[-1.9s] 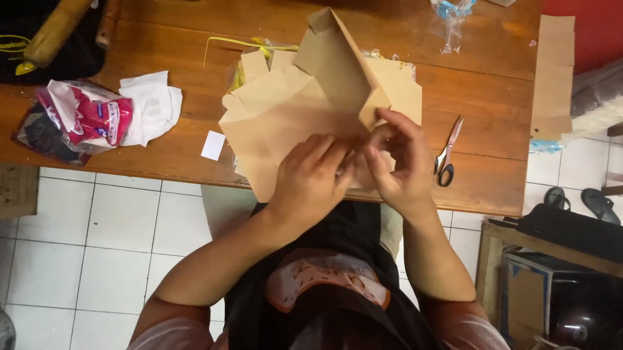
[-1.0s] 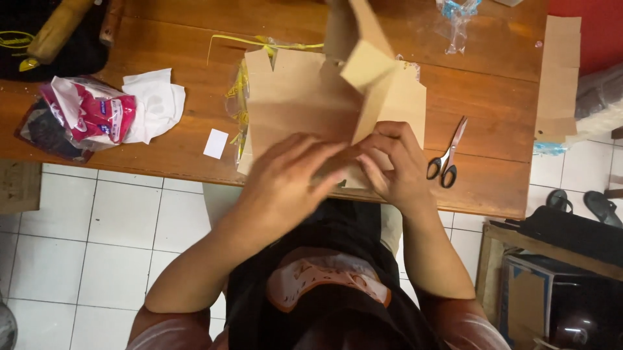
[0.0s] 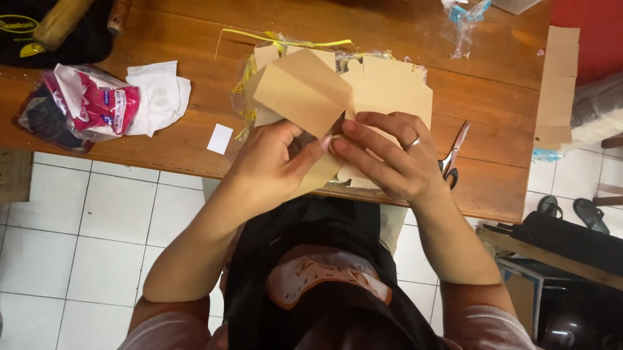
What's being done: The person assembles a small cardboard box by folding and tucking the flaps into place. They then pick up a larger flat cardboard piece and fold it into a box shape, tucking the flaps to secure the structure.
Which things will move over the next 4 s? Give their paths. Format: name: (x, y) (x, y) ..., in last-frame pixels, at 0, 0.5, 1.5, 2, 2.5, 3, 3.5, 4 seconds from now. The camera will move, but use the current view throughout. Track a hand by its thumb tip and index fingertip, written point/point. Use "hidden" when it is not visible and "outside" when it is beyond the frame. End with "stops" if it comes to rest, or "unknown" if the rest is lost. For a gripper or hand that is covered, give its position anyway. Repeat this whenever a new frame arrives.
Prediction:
brown cardboard box: (304, 112) (321, 107) (313, 109) (295, 108) (311, 129) (308, 126) (313, 135) (304, 110)
left hand: (327, 140)/(300, 160) (338, 134)/(325, 147) (345, 134)/(348, 132) (306, 134)/(320, 121) (361, 153)/(349, 123) (358, 146)/(351, 156) (368, 155)/(365, 151) (367, 159)/(373, 151)
right hand: (338, 149)/(337, 139) (354, 146)/(352, 134) (357, 142)/(369, 123) (352, 192)/(349, 154) (364, 163)/(384, 152) (375, 142)/(392, 140) (388, 151)/(395, 137) (376, 172)/(414, 132)

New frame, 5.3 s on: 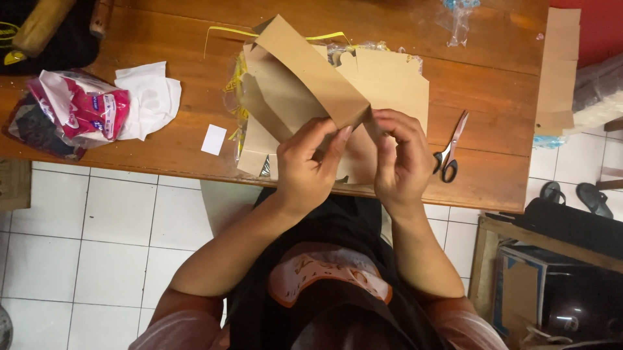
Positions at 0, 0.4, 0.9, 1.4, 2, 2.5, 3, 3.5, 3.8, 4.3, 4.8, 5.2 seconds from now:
brown cardboard box: (310, 97) (307, 106) (306, 126) (311, 120) (308, 131) (308, 134) (311, 141) (310, 149) (311, 150) (337, 141) (370, 148) (359, 159)
left hand: (344, 132)/(346, 132) (344, 129)/(351, 140) (363, 147)/(370, 138) (364, 146)/(365, 138) (368, 154)/(369, 147) (367, 155)/(367, 147) (365, 150)/(364, 148) (375, 146)/(369, 129) (373, 149)/(374, 132) (379, 161)/(386, 141) (342, 201)/(368, 195) (341, 167)/(320, 112)
right hand: (388, 135)/(380, 125) (396, 138)/(382, 132) (386, 140)/(383, 133) (379, 141)/(384, 136) (382, 147)/(380, 145) (382, 146)/(382, 145) (378, 150)/(381, 144) (378, 152)/(386, 147) (383, 153)/(390, 149) (389, 134)/(400, 138) (440, 113)/(470, 95) (423, 106)/(425, 89)

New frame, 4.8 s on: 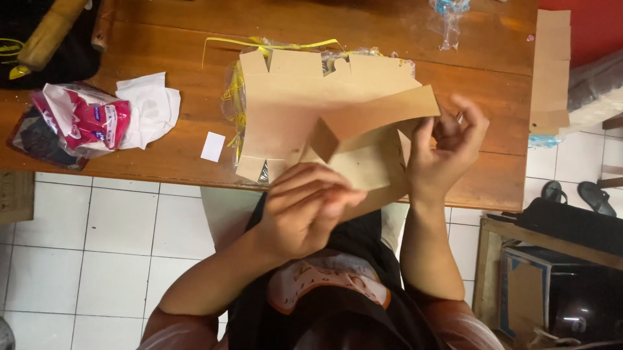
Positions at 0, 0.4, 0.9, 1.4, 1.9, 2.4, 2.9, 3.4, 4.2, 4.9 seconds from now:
brown cardboard box: (365, 151) (354, 162) (365, 154) (371, 150) (379, 146) (375, 145) (370, 140) (365, 130) (371, 150) (365, 156)
left hand: (336, 202)/(361, 196) (335, 169)/(313, 117) (352, 170)/(323, 120) (329, 149)/(329, 135) (357, 162)/(359, 152) (352, 158)/(351, 148) (347, 153)/(344, 142) (345, 145)/(340, 141) (357, 166)/(360, 134) (355, 158)/(349, 130)
right hand: (432, 115)/(460, 96) (415, 108)/(417, 92) (349, 175)/(358, 155) (373, 151)/(378, 142) (368, 161)/(376, 148) (365, 162)/(375, 153) (364, 158)/(376, 155) (364, 143)/(370, 135) (356, 160)/(361, 159) (360, 152)/(363, 151)

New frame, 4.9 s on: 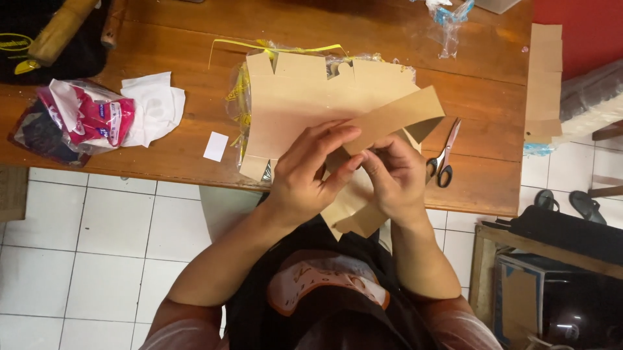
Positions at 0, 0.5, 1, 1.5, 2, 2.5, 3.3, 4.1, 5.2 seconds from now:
brown cardboard box: (370, 156) (370, 146) (351, 162) (376, 141) (318, 80) (324, 95) (332, 109) (322, 116) (314, 129)
left hand: (361, 156)/(357, 128) (352, 152)/(346, 119) (288, 118)/(287, 77) (310, 118)/(287, 74) (274, 104)/(264, 79) (271, 122)/(227, 70) (353, 152)/(331, 138) (365, 133)/(343, 132) (328, 121)/(327, 137)
right hand: (363, 152)/(366, 151) (361, 145)/(360, 143) (390, 153)/(397, 139) (455, 115)/(468, 84) (333, 176)/(343, 146) (359, 160)/(368, 151) (393, 142)/(399, 143) (369, 158)/(379, 132) (357, 163)/(351, 145)

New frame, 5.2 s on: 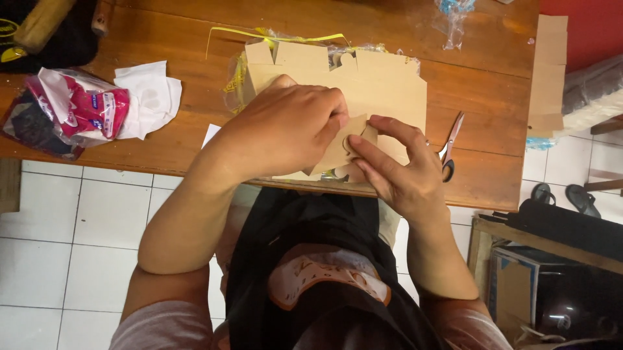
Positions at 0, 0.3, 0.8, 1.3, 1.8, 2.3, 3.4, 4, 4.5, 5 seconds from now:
brown cardboard box: (316, 122) (318, 121) (317, 110) (309, 122) (315, 115) (337, 87) (335, 90) (328, 85) (319, 88) (310, 86)
left hand: (331, 113)/(329, 129) (341, 119)/(333, 132) (351, 104)/(345, 110) (340, 117)/(343, 130) (352, 121)/(349, 123) (350, 126)/(347, 105) (355, 136)/(348, 142) (358, 133)/(356, 131) (352, 139)/(354, 132) (347, 131)/(344, 122)
right hand: (361, 157)/(355, 138) (360, 156)/(352, 146) (364, 131)/(368, 127) (358, 148)/(355, 138) (353, 135)/(367, 132) (358, 154)/(360, 143) (364, 128)/(374, 131) (368, 129)/(380, 126) (363, 127)/(374, 124) (358, 124)/(363, 122)

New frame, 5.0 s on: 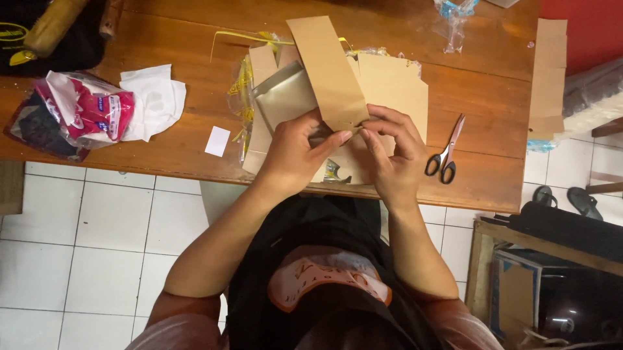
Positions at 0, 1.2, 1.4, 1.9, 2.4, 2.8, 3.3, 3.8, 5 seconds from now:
brown cardboard box: (313, 89) (353, 128) (336, 103) (333, 103) (335, 105) (342, 103) (336, 137) (331, 143) (326, 142)
left hand: (349, 134)/(346, 125) (331, 179)/(331, 164) (294, 143)/(312, 122) (283, 137)/(284, 116) (287, 139)/(271, 106) (307, 144)/(291, 111) (271, 102)/(269, 73) (286, 93)/(293, 63) (302, 109)/(304, 89)
right hand: (360, 127)/(365, 125) (448, 108)/(438, 88) (404, 127)/(402, 111) (395, 129)/(390, 118) (393, 132)/(378, 125) (386, 96)/(407, 60) (386, 104)/(389, 80) (366, 113)/(369, 83) (349, 133)/(347, 97)

